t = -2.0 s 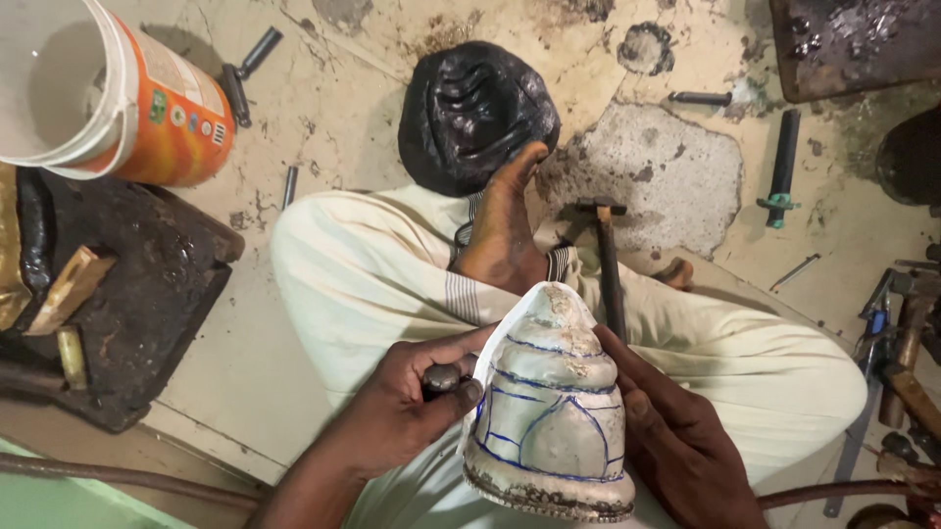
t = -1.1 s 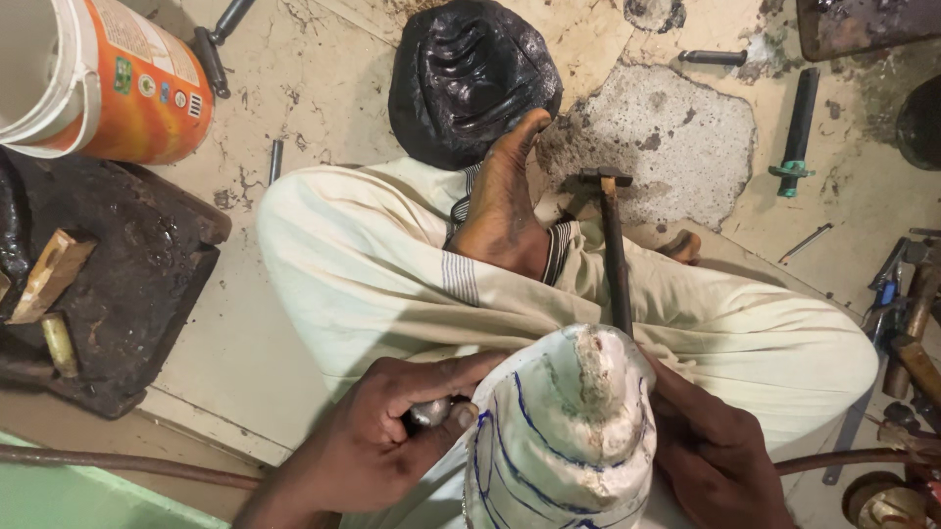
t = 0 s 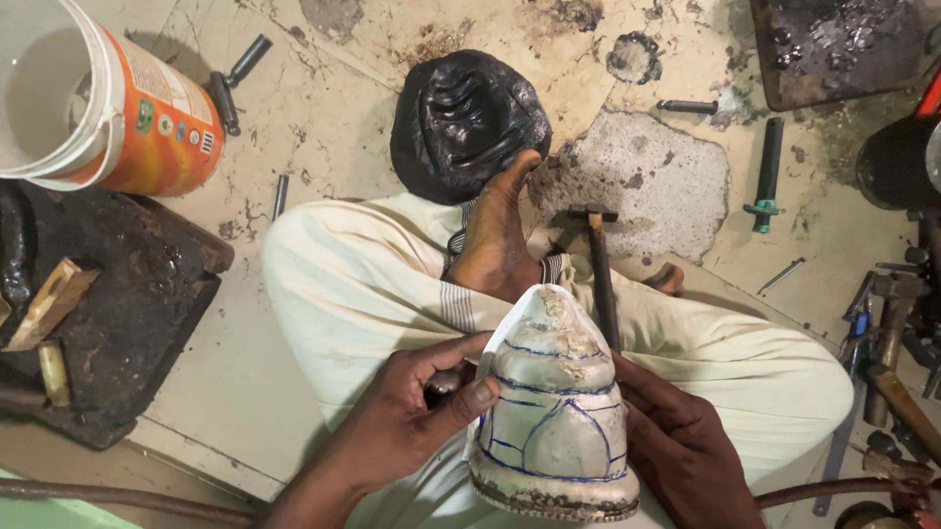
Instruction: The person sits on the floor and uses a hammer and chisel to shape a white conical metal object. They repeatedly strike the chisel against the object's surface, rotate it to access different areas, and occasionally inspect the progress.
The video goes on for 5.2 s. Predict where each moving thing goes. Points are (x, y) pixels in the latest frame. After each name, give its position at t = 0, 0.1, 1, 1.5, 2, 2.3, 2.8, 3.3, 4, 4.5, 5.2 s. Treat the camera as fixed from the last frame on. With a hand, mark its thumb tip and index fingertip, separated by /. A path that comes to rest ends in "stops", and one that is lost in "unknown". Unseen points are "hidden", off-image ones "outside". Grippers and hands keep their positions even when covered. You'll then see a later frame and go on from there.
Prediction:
white conical metal object with blue markings: (553, 404) (554, 405) (551, 423) (545, 395) (549, 396) (553, 406) (559, 425) (567, 439) (555, 417) (544, 401) (543, 380)
thick dark round-headed punch: (443, 384) (438, 379) (432, 390) (443, 385) (446, 386) (447, 391) (451, 403) (457, 409) (445, 390) (452, 383) (442, 364)
left hand: (492, 388)/(506, 346) (484, 378)/(505, 347) (484, 418)/(505, 344) (500, 453)/(505, 334) (505, 446)/(509, 340) (507, 469)/(509, 338) (510, 499)/(514, 344) (514, 505)/(522, 351) (494, 417)/(505, 344) (477, 430)/(508, 346) (471, 410)/(499, 318)
right hand: (623, 408)/(602, 362) (626, 406)/(604, 358) (633, 421)/(619, 360) (633, 463)/(601, 342) (642, 465)/(612, 356) (639, 481)/(616, 352) (615, 497)/(639, 350) (617, 524)/(639, 373) (638, 431)/(621, 371) (621, 445)/(612, 375) (626, 418)/(614, 355)

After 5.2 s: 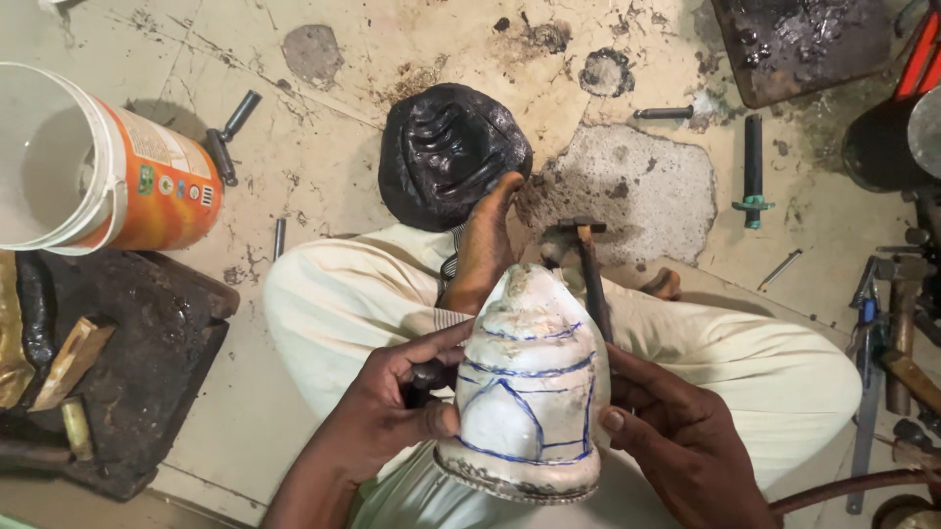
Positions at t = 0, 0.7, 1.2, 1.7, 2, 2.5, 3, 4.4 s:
white conical metal object with blue markings: (526, 385) (534, 394) (561, 389) (578, 331) (530, 290) (529, 312) (668, 239) (468, 147)
thick dark round-headed punch: (423, 379) (416, 396) (446, 380) (448, 359) (399, 364) (329, 370) (271, 376) (319, 416)
left hand: (450, 422)/(479, 329) (475, 473)/(472, 324) (463, 442)/(488, 332) (468, 378)/(488, 306) (447, 321)/(486, 295) (434, 323)/(486, 302) (282, 363)/(280, 346) (428, 147)/(399, 108)
right hand: (611, 414)/(597, 353) (597, 440)/(595, 345) (638, 404)/(625, 342) (625, 368)/(622, 308) (528, 374)/(505, 300) (609, 362)/(585, 304) (679, 279)/(683, 251) (481, 121)/(487, 107)

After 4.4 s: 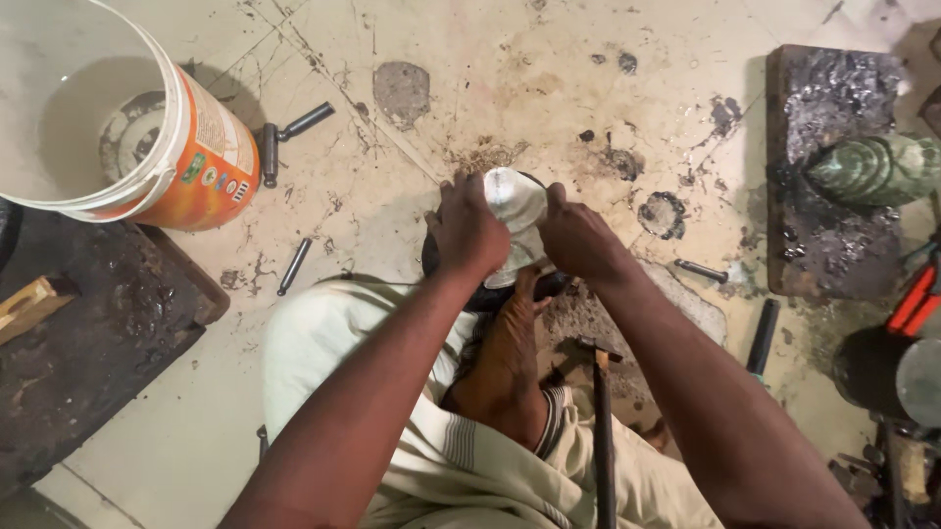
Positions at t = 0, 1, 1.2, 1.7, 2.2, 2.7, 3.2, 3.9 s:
white conical metal object with blue markings: (513, 223) (532, 231) stops
wooden-handled hammer: (603, 433) (598, 430) (607, 432) (630, 414) (599, 334) (591, 319) (633, 318) (658, 312)
slim steel chisel: (294, 266) (324, 195) (331, 178) (536, 235) (542, 233) (547, 232) stops
left hand: (486, 221)/(471, 173) (301, 256)/(305, 248) (365, 185)/(352, 181) (526, 238)/(532, 230) (520, 232)/(531, 233) (525, 235)/(546, 222) (527, 236)/(542, 223) (526, 238)/(533, 227)
right hand: (547, 217)/(554, 204) (592, 405)/(618, 369) (599, 405)/(625, 371) (612, 433)/(629, 399) (591, 390)/(628, 344) (586, 380)/(608, 346) (607, 382)/(631, 349) (610, 376)/(633, 339)

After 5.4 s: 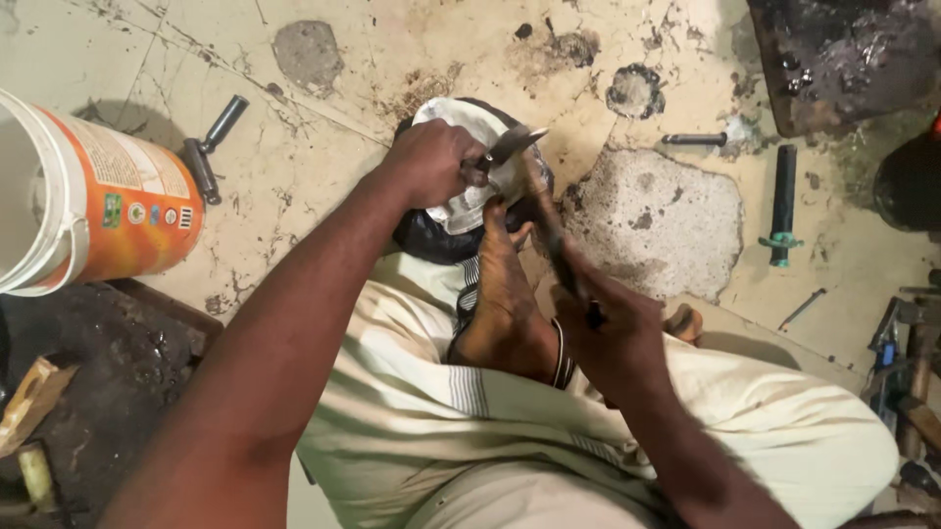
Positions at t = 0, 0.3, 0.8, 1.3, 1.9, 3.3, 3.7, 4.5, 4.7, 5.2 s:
wooden-handled hammer: (550, 228) (560, 224) (551, 223) (544, 225) (569, 218) (603, 192) (552, 230) (564, 230) (633, 207) (580, 216)
slim steel chisel: (479, 163) (484, 164) (476, 173) (471, 171) (480, 177) (483, 170) (478, 183) (486, 159) (489, 161) (488, 170)
left hand: (482, 173)/(485, 159) (484, 177)/(478, 165) (475, 175)/(481, 163) (482, 181)/(474, 166) (480, 186)/(474, 177) (484, 196)/(474, 186) (484, 198)/(479, 176) (465, 172)/(493, 156) (469, 175)/(491, 160) (475, 177)/(484, 168)
right hand: (569, 297)/(575, 239) (578, 287)/(585, 237) (570, 282)/(573, 231) (576, 280)/(581, 234) (587, 284)/(593, 233) (599, 263)/(617, 209) (585, 287)/(595, 236) (574, 301)/(595, 246) (596, 285)/(609, 250) (586, 277)/(594, 229)

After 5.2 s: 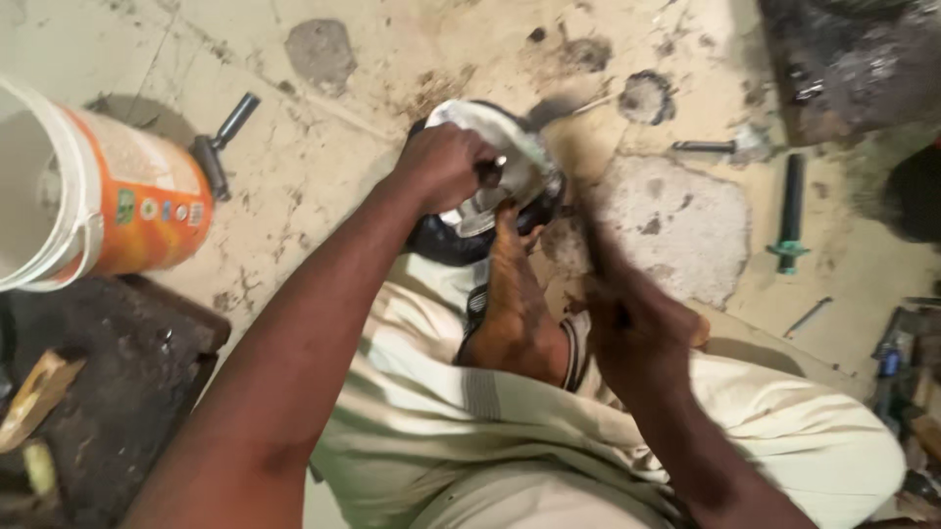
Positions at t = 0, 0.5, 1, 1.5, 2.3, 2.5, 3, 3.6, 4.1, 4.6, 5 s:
white conical metal object with blue markings: (488, 165) (488, 165) (488, 165) (488, 165) (488, 165) (488, 165) (488, 165) (484, 198) outside outside outside
wooden-handled hammer: (591, 213) (567, 215) (552, 219) (547, 219) (555, 220) (588, 197) (632, 293) (643, 350) (636, 329) stops
slim steel chisel: (494, 165) (489, 155) (481, 167) (479, 163) (484, 165) (490, 153) (446, 95) (437, 217) (420, 437) outside (478, 495)
left hand: (480, 172)/(490, 162) (475, 159)/(491, 151) (486, 170)/(483, 159) (486, 177)/(478, 168) (488, 186)/(482, 170) (484, 189)/(481, 170) (474, 113)/(482, 103) (519, 127)/(492, 115) (484, 468)/(488, 387) outside/(555, 503) (508, 526)/(532, 449)
right hand: (597, 274)/(605, 226) (583, 273)/(586, 236) (586, 276)/(589, 231) (587, 280)/(592, 233) (589, 276)/(596, 218) (583, 279)/(588, 224) (637, 339)/(650, 284) (658, 378)/(669, 341) (760, 447)/(711, 348) outside (671, 528)/(667, 438)

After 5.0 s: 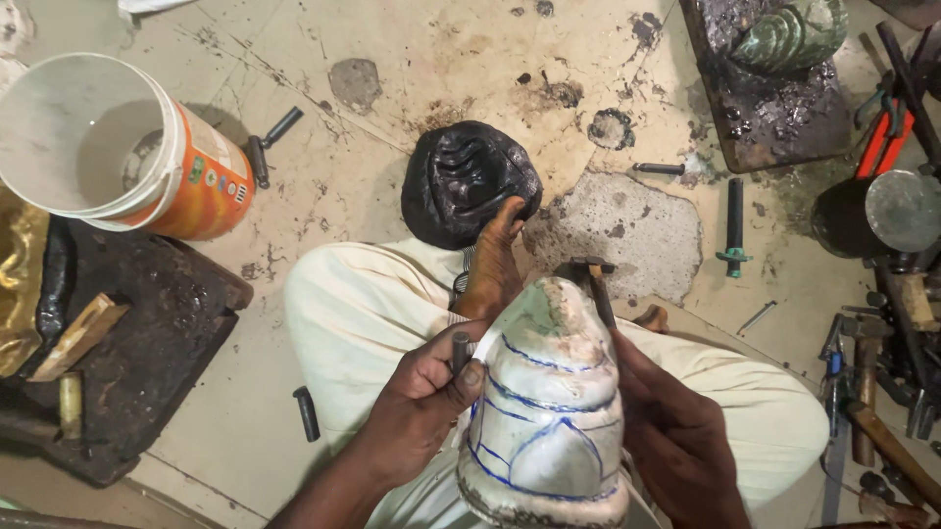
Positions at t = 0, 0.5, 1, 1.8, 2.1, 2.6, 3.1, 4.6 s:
white conical metal object with blue markings: (547, 404) (535, 410) (537, 424) (512, 381) (501, 349) (546, 220) (533, 153) (479, 164)
slim steel chisel: (460, 353) (460, 358) (458, 371) (445, 353) (450, 319) (481, 212) (512, 107) (430, 120)
left hand: (482, 366)/(505, 330) (481, 375)/(506, 345) (480, 388)/(504, 356) (464, 365)/(485, 340) (472, 338)/(490, 306) (524, 259)/(533, 262) (514, 121)/(517, 100) (441, 112)/(442, 101)
right hand: (620, 423)/(617, 344) (612, 417)/(606, 342) (614, 428)/(613, 354) (575, 393)/(568, 338) (607, 322)/(550, 309) (601, 203)/(598, 181) (570, 178)/(576, 146) (500, 202)/(537, 173)

